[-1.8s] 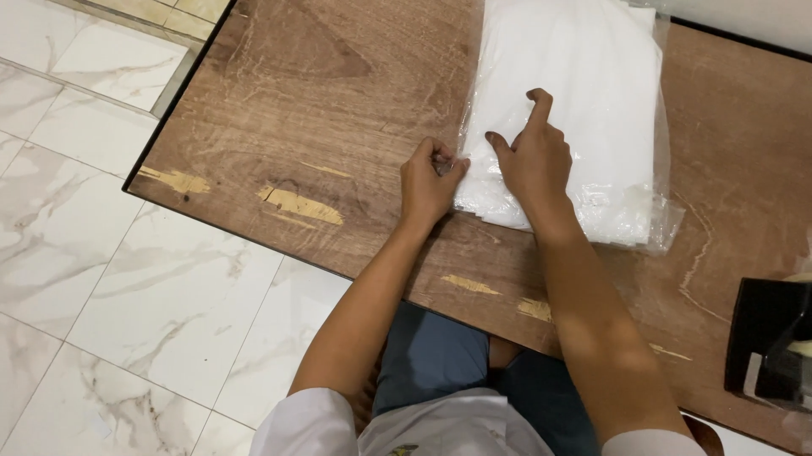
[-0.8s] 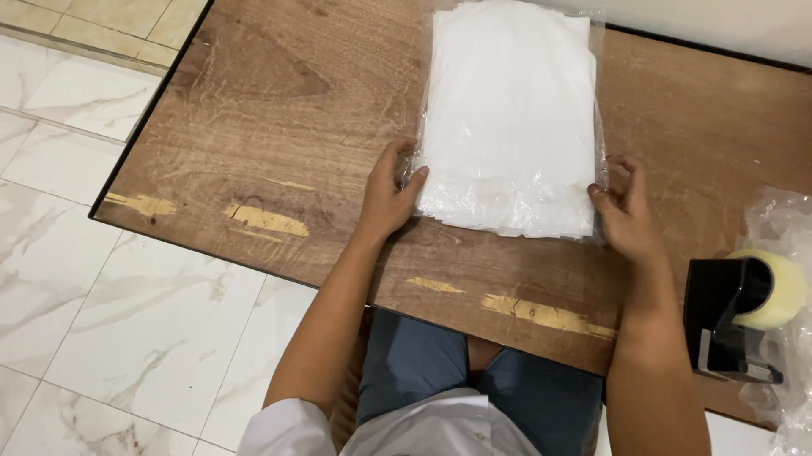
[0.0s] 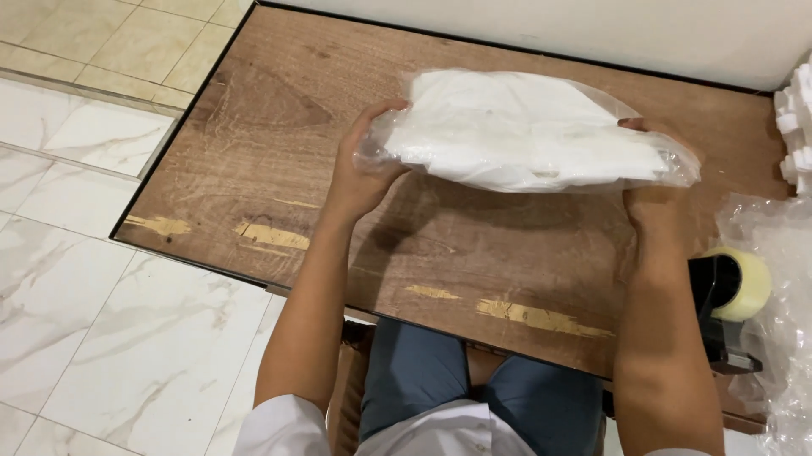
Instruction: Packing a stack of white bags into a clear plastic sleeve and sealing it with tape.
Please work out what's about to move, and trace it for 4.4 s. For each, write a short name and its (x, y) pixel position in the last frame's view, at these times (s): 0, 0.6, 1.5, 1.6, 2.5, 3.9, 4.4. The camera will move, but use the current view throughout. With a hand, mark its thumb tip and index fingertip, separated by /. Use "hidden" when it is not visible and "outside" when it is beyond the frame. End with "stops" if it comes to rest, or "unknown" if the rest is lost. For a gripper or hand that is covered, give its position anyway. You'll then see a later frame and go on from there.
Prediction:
stack of white bags in clear plastic sleeve: (527, 129) (529, 102) (483, 221) stops
left hand: (421, 157)/(405, 107) outside/(379, 41) (494, 131)/(499, 99) (505, 138)/(508, 115) (501, 150)/(507, 121) (485, 136)/(484, 126) (505, 277)/(465, 219)
right hand: (635, 141)/(618, 134) outside/(694, 28) (453, 213)/(466, 166) (449, 217)/(462, 173) (448, 230)/(460, 174) (451, 228)/(462, 175) (502, 242)/(524, 188)

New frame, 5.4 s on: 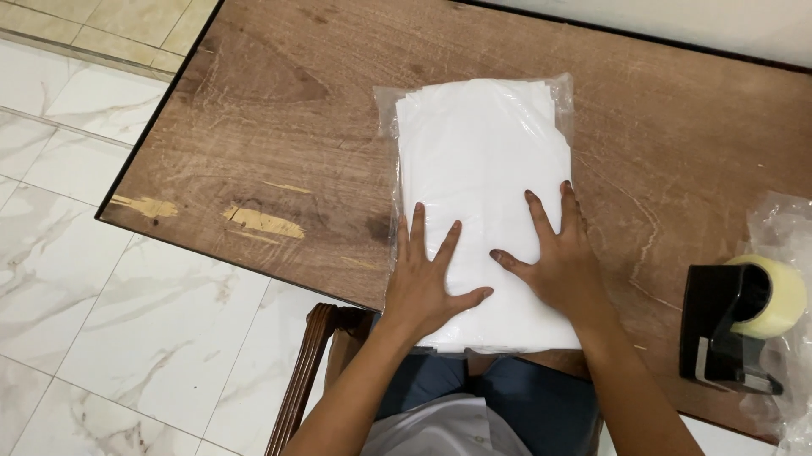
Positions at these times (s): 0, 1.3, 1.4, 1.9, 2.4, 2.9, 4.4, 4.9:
stack of white bags in clear plastic sleeve: (486, 213) (486, 213) (486, 213) (486, 213) (486, 213) (482, 216) (295, 95) (258, 43)
left hand: (496, 292)/(456, 225) (448, 104)/(423, 92) (448, 102)/(422, 91) (448, 106)/(421, 93) (448, 102)/(420, 88) (512, 320)/(515, 246) (255, 203)/(249, 169) (221, 141)/(214, 108)
right hand: (491, 255)/(527, 191) (489, 114)/(519, 84) (488, 113)/(520, 83) (493, 114)/(539, 87) (499, 121)/(544, 89) (519, 116)/(548, 88) (317, 175)/(343, 122) (272, 116)/(297, 67)

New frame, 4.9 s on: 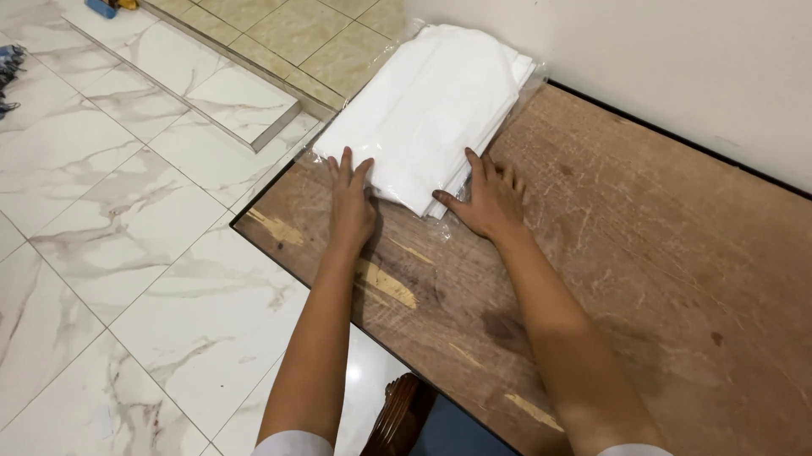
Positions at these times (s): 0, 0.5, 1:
stack of white bags in clear plastic sleeve: (426, 114) (420, 99) (419, 99)
left hand: (367, 194)/(373, 164) (354, 174)/(360, 145) (354, 171)/(353, 144)
right hand: (434, 194)/(467, 151) (423, 176)/(454, 135) (419, 174)/(451, 132)

